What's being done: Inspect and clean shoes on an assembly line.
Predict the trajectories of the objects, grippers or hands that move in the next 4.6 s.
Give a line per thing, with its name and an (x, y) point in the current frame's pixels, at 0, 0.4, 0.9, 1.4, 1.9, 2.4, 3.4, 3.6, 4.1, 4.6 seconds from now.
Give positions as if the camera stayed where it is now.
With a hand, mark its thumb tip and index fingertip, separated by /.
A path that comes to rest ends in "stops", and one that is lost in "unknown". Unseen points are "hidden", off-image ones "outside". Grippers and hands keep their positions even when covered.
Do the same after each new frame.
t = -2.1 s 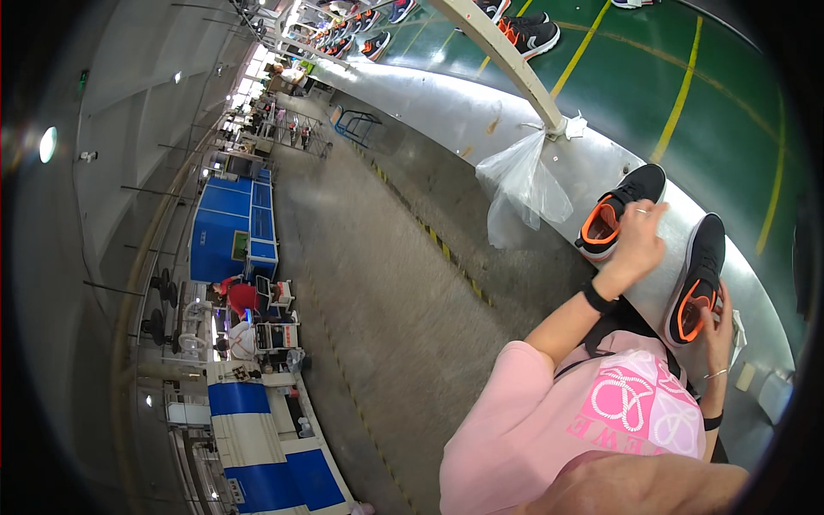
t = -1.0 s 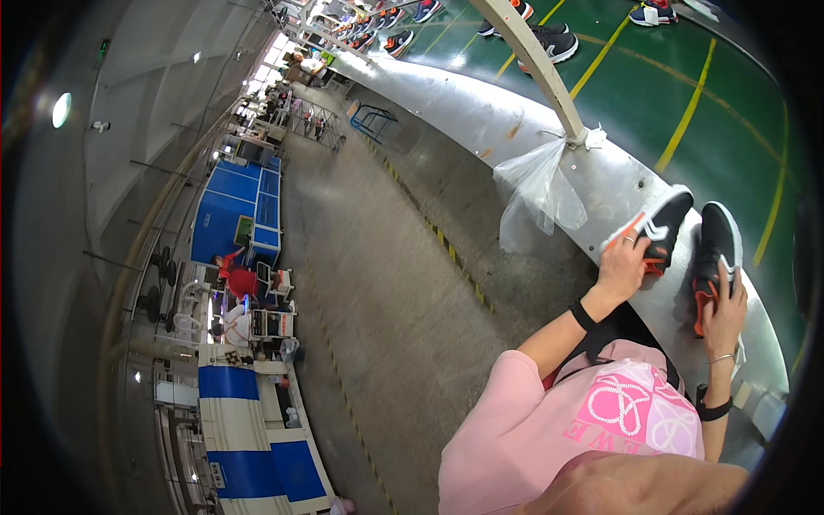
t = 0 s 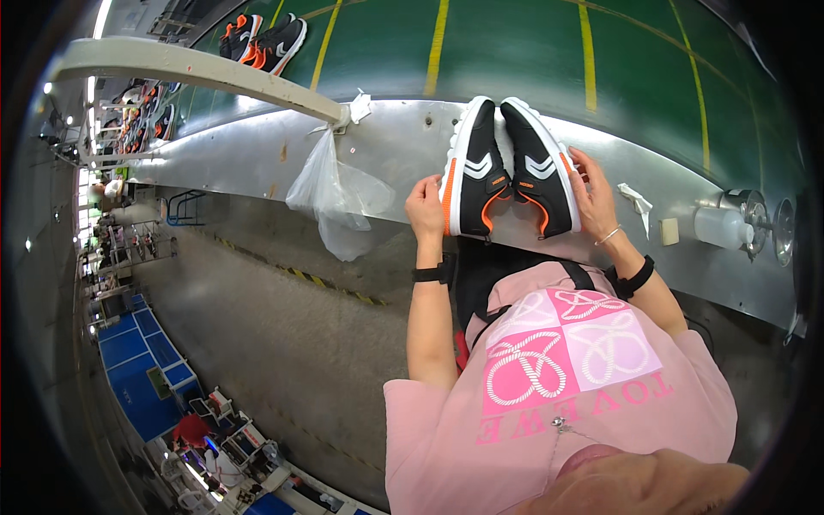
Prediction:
black sneaker with orange lining: (472, 169) (472, 169) (472, 169) (474, 171) (498, 175) (499, 173) (469, 161) (462, 186) (439, 236) (436, 242)
black sneaker with orange lining: (541, 167) (540, 169) (540, 170) (541, 171) (554, 166) (555, 167) (518, 186) (502, 219) (487, 264) (487, 268)
left hand: (429, 178)/(437, 177) (430, 180)/(436, 178) (429, 177)/(438, 176) (457, 184)/(445, 167) (465, 180)/(497, 171) (466, 178)/(498, 170) (494, 215)/(483, 172) (465, 248)/(474, 205) (461, 287)/(463, 265) (460, 282)/(464, 268)
right hand: (573, 175)/(572, 149) (574, 171)/(569, 154) (574, 170)/(567, 156) (570, 169)/(565, 154) (576, 161)/(550, 159) (582, 162)/(551, 158) (547, 220)/(540, 216) (547, 224)/(542, 226) (545, 235)/(539, 234) (544, 235)/(540, 233)

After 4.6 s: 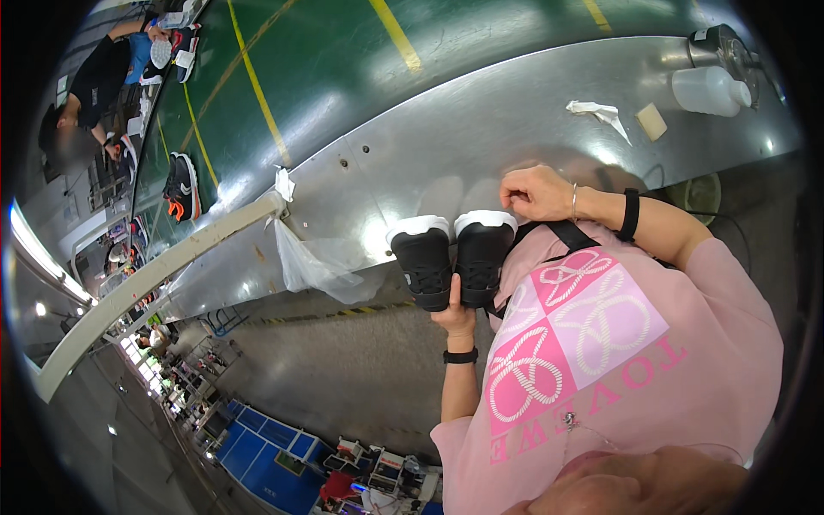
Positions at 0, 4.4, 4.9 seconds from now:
black sneaker with orange lining: (422, 261) (258, 106) (258, 106)
black sneaker with orange lining: (482, 257) (303, 61) (303, 61)
right hand: (516, 202)/(512, 202) (330, 260)/(323, 272) (321, 359)/(324, 362)

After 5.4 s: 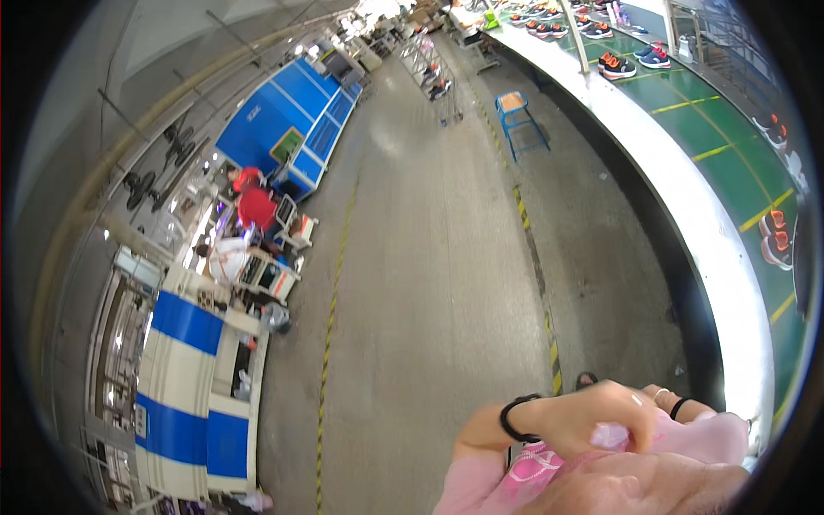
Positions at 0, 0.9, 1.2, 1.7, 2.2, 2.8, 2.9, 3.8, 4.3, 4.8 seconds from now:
left hand: (634, 458)/(632, 455) (356, 148)/(356, 147) (367, 101)/(367, 100) (370, 89)/(363, 90) (380, 76)/(373, 75) (380, 68)/(373, 63) (377, 71)/(374, 64) (372, 131)/(371, 133) (373, 107)/(374, 108) (404, 56)/(406, 56)
right hand: (636, 400)/(634, 402) (559, 249)/(561, 256) (555, 214)/(558, 216) (489, 153)/(489, 156) (491, 146)/(493, 149) (442, 112)/(443, 114) (447, 117)/(449, 119) (413, 97)/(414, 99) (425, 102)/(425, 104) (430, 99)/(431, 100)

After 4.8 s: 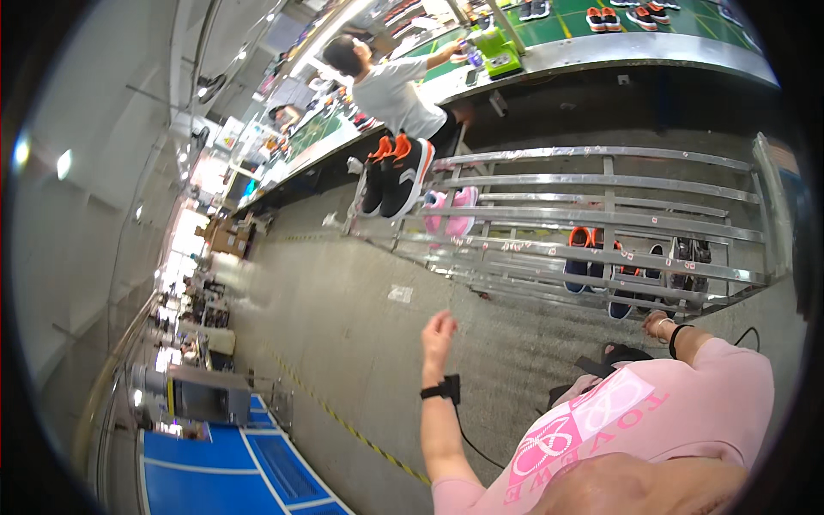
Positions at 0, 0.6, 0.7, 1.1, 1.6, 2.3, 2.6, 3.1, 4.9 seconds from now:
black sneaker with orange lining: (407, 175) (409, 183) (426, 178) (420, 181) (492, 152) hidden hidden (774, 343) hidden
black sneaker with orange lining: (377, 176) (382, 160) (399, 151) (398, 157) (477, 99) (770, 404) hidden (784, 328) hidden
left hand: (450, 320)/(449, 312) (411, 148)/(396, 147) (412, 149)/(402, 151) (401, 149)/(398, 150) (438, 141)/(441, 132) unknown
right hand: (647, 331)/(644, 332) (551, 308)/(550, 313) (615, 390)/(612, 390) (603, 374)/(601, 370) (580, 459)/(579, 460) (654, 494)/(650, 494) (671, 499)/(666, 500) unknown

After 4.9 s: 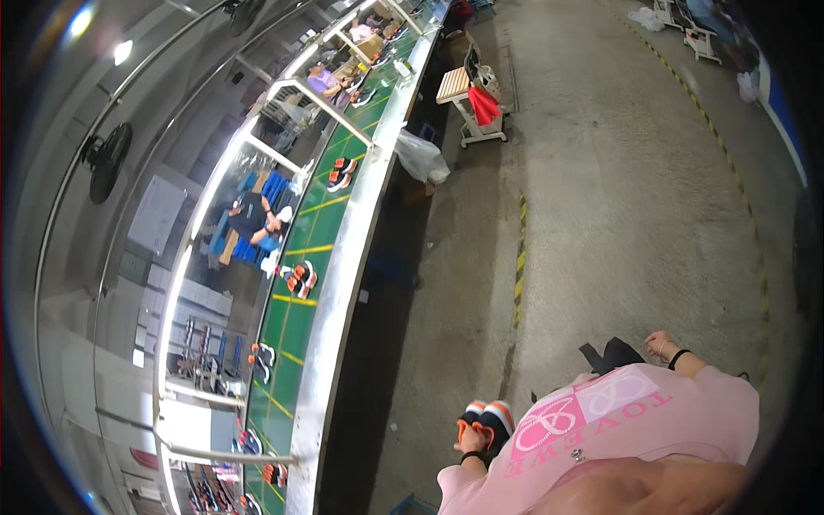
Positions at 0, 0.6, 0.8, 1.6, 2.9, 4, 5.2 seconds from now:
black sneaker with orange lining: (496, 424) (485, 321) (472, 310) (422, 115) (406, 119) (379, 92) (384, 90)
black sneaker with orange lining: (471, 421) hidden hidden (439, 135) (399, 121) hidden hidden
left hand: (476, 425)/(474, 422) (484, 321)/(478, 320) (470, 289)/(465, 287) (419, 124)/(418, 119) (394, 107)/(392, 106) (375, 96)/(371, 108) (380, 92)/(377, 106)
right hand: (652, 346)/(648, 347) (606, 216)/(604, 218) (582, 190)/(580, 193) (525, 126)/(527, 129) (413, 112)/(413, 115) (382, 83)/(379, 85) (384, 84)/(382, 86)

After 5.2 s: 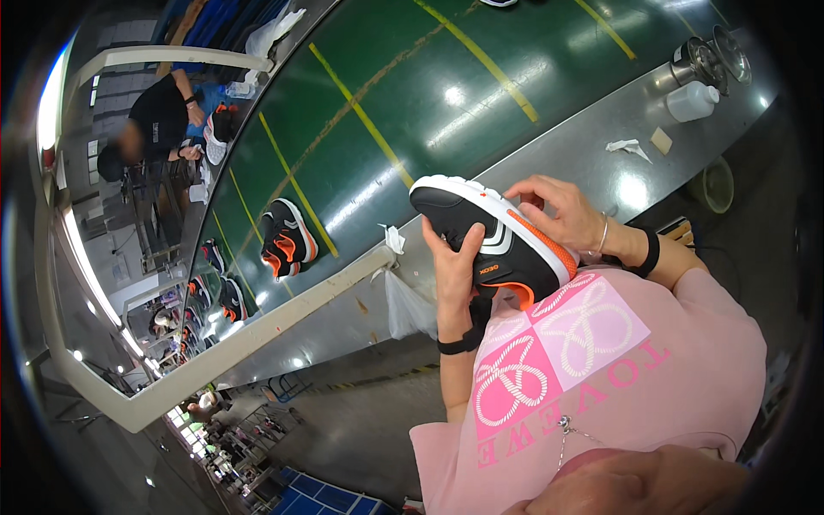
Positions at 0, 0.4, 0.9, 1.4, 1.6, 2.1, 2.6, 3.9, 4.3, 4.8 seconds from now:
black sneaker with orange lining: (494, 238) (500, 235) (503, 230) (507, 227) (508, 224) (510, 225) (510, 234) (543, 194) (573, 207) (613, 225)
left hand: (476, 226)/(433, 208) (483, 221)/(440, 201) (487, 216)/(441, 200) (492, 213)/(443, 199) (495, 212)/(445, 197) (496, 211)/(452, 192) (495, 219)/(465, 191) (531, 174)/(500, 159) (566, 192)/(532, 176) (605, 206)/(573, 190)
right hand: (528, 207)/(513, 194) (526, 198)/(511, 185) (519, 188)/(507, 179) (518, 180)/(507, 172) (519, 179)/(506, 170) (520, 179)/(507, 178) (541, 166)/(536, 160) (725, 100)/(728, 98) (719, 94)/(722, 90) (695, 127)/(697, 124)

